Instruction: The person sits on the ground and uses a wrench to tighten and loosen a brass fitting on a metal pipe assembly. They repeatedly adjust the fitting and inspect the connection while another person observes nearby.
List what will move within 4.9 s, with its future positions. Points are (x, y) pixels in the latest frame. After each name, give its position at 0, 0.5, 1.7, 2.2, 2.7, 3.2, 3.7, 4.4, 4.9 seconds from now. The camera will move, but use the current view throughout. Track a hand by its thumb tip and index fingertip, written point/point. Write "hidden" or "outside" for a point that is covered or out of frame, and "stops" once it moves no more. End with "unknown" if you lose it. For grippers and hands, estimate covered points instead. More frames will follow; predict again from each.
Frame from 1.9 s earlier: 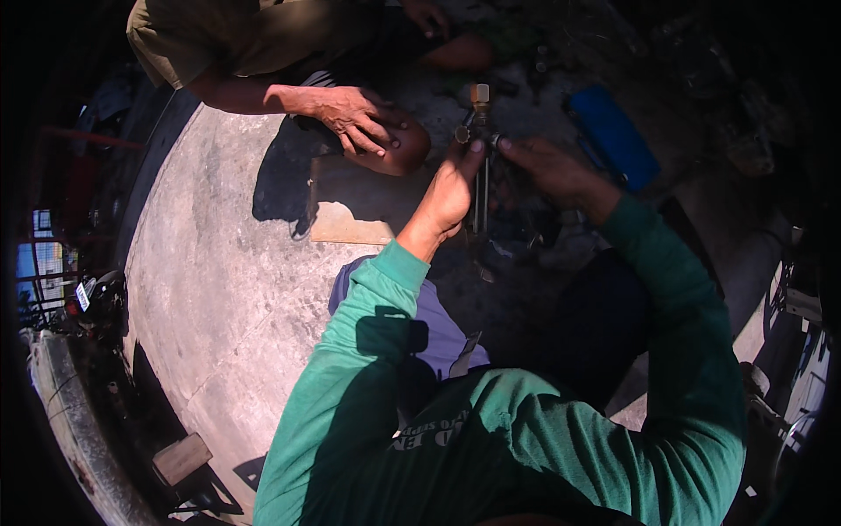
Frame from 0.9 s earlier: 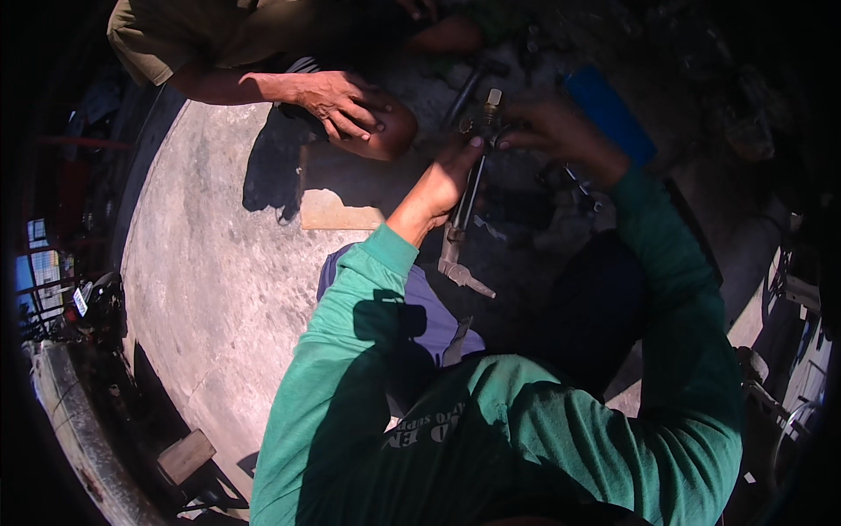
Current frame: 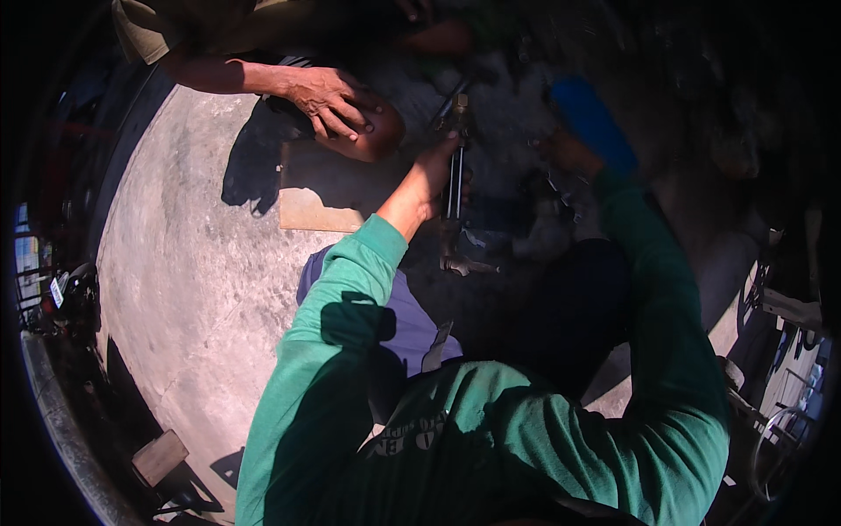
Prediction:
metal cutting torch with brass fitting: (456, 181) (468, 162) (460, 170) (467, 177) (459, 165) (444, 155) (428, 157) (423, 158) (417, 156)
left hand: (460, 131)/(475, 151) (457, 125)/(476, 134) (459, 129)/(468, 126) (462, 132)/(476, 140) (454, 127)/(462, 119) (433, 118)/(456, 125) (406, 109)/(443, 114) (403, 111)/(428, 122) (399, 109)/(416, 112)
right hand: (538, 143)/(545, 143) (471, 123)/(487, 128) (483, 135)/(490, 139) (487, 127)/(483, 115) (476, 127)/(476, 118) (483, 122)/(479, 110) (494, 121)/(488, 113) (462, 111)/(457, 118) (436, 109)/(435, 113)

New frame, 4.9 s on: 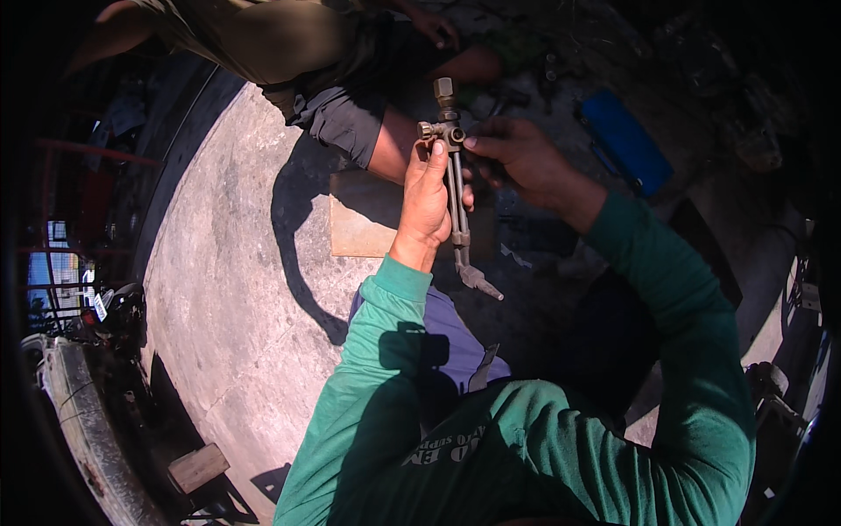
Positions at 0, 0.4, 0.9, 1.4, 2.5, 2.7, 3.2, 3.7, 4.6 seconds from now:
metal cutting torch with brass fitting: (456, 184) (458, 184) (460, 185) (462, 187) (475, 183) (480, 181) (477, 182) (473, 181) (419, 182)
left hand: (435, 141)/(451, 143) (444, 143)/(455, 139) (474, 155)/(453, 141) (473, 153)/(461, 141) (487, 159)/(476, 138) (491, 155)/(480, 134) (488, 154)/(477, 133) (486, 151)/(472, 131) (422, 148)/(408, 136)
right hand: (469, 139)/(469, 143) (470, 140)/(471, 143) (478, 139)/(475, 145) (478, 139)/(477, 146) (491, 142)/(494, 136) (496, 139)/(499, 130) (494, 138)/(497, 127) (490, 138)/(497, 126) (528, 201)/(527, 197)

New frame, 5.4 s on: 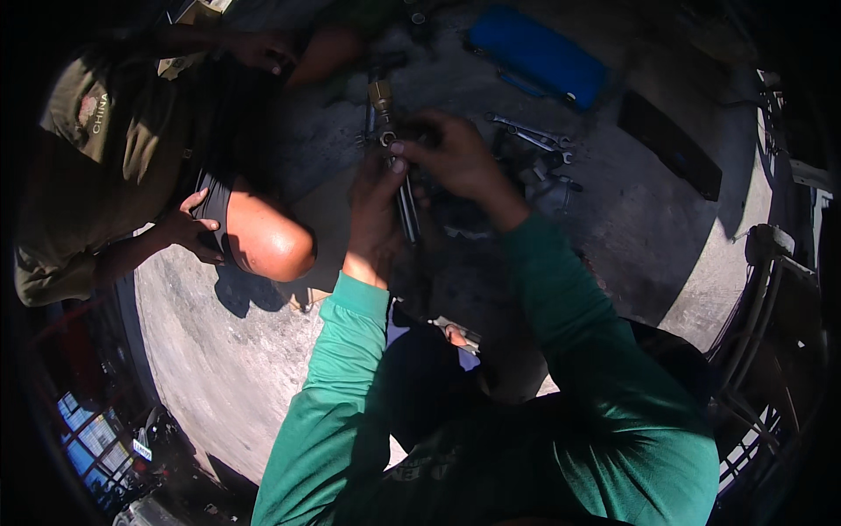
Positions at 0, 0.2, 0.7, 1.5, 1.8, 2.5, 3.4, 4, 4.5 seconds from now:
metal cutting torch with brass fitting: (401, 184) (451, 158) (455, 154) (470, 151) (467, 153) (463, 155) (430, 141) (411, 152) (412, 156)
silver combination wrench: (531, 130) (529, 124) (525, 92) (482, 112) (481, 104) (473, 115) (533, 124) (536, 127) (540, 130)
left hand: (396, 158)/(402, 146) (435, 136)/(460, 145) (440, 123)/(470, 133) (492, 146)/(490, 133) (488, 148)/(486, 137) (485, 151)/(483, 140) (404, 112)/(446, 136) (372, 118)/(429, 158) (380, 116)/(427, 144)
right hand: (406, 142)/(405, 128) (528, 116)/(529, 108) (544, 119)/(543, 107) (514, 131)/(512, 119) (510, 127)/(508, 115) (506, 132)/(506, 122) (553, 125)/(551, 121) (518, 116)/(519, 106) (445, 138)/(442, 117)

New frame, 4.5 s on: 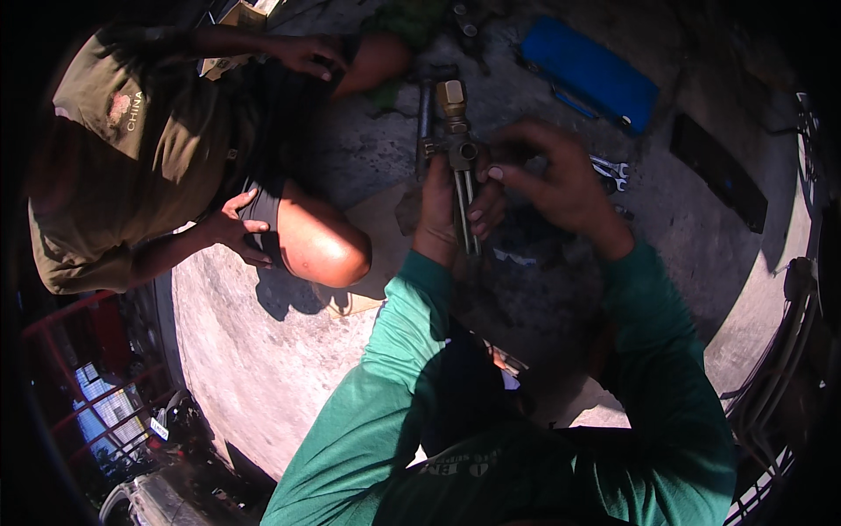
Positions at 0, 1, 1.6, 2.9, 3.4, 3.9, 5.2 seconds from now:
metal cutting torch with brass fitting: (464, 184) (474, 175) (480, 176) (505, 185) (477, 176) (475, 181) (468, 178)
small brass nut: (482, 175) (490, 145) (495, 142) (524, 164) (543, 149) (540, 153) (512, 137)
left hand: (430, 140)/(480, 173) (437, 137)/(496, 155) (446, 136)/(500, 156) (488, 139)/(515, 175) (453, 134)/(489, 158) (452, 140)/(492, 166) (425, 139)/(477, 153)
right hand: (499, 169)/(497, 145) (497, 144)/(491, 132) (503, 146)/(502, 133) (529, 167)/(536, 160) (545, 156)/(546, 152) (536, 166)/(530, 159) (506, 149)/(495, 150)

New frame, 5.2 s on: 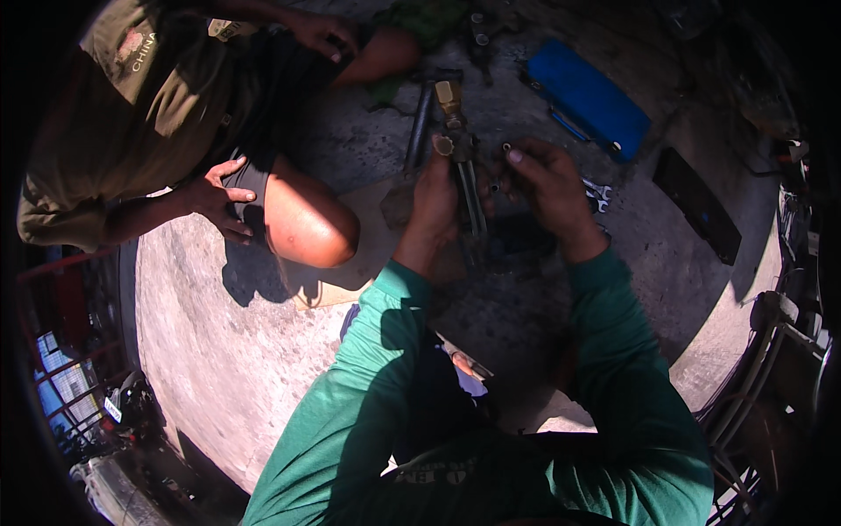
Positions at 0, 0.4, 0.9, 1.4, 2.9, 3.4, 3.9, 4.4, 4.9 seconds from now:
metal cutting torch with brass fitting: (467, 178) (447, 183) (385, 290) (432, 319) (454, 290) (452, 282) (476, 282) (477, 295) (478, 312)
small brass nut: (506, 147) (520, 142) (499, 180) stops
left hand: (431, 133)/(478, 155) (409, 134)/(468, 152) (352, 257)/(390, 253) (428, 308)/(442, 297) (464, 273)/(461, 266) (469, 272)/(456, 250) (481, 269)/(470, 241) (464, 275)/(478, 259) (469, 287)/(488, 284)
right hand: (509, 154)/(497, 154) (511, 155)/(506, 156) (470, 242)/(475, 231) (494, 175)/(493, 169) (473, 266)/(467, 251) (477, 256)/(471, 238) (488, 253)/(477, 252) (489, 262)/(481, 258) (497, 281)/(485, 274)

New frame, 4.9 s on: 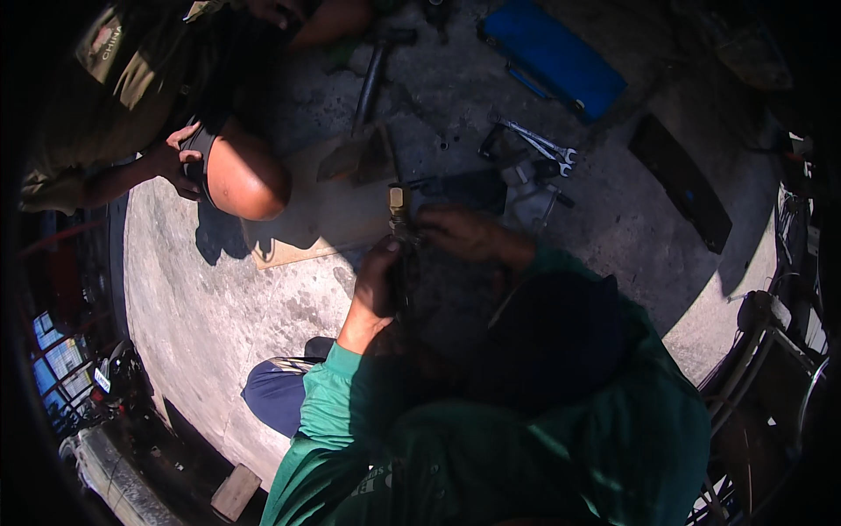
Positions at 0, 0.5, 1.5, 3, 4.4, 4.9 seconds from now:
metal cutting torch with brass fitting: (401, 270) (395, 252) (390, 207) (393, 200) (391, 228) (400, 238)
silver combination wrench: (539, 138) (526, 139) (441, 169) (438, 170) (534, 136) (534, 136)
left hand: (390, 242)/(415, 241) (394, 226)/(416, 225) (407, 190)/(403, 181) (408, 194)/(402, 185) (360, 194)/(399, 198) (383, 206)/(407, 213)
right hand: (422, 238)/(412, 230) (537, 126)/(536, 122) (458, 193)/(434, 149) (463, 196)/(450, 175) (394, 205)/(397, 190) (416, 217)/(412, 205)

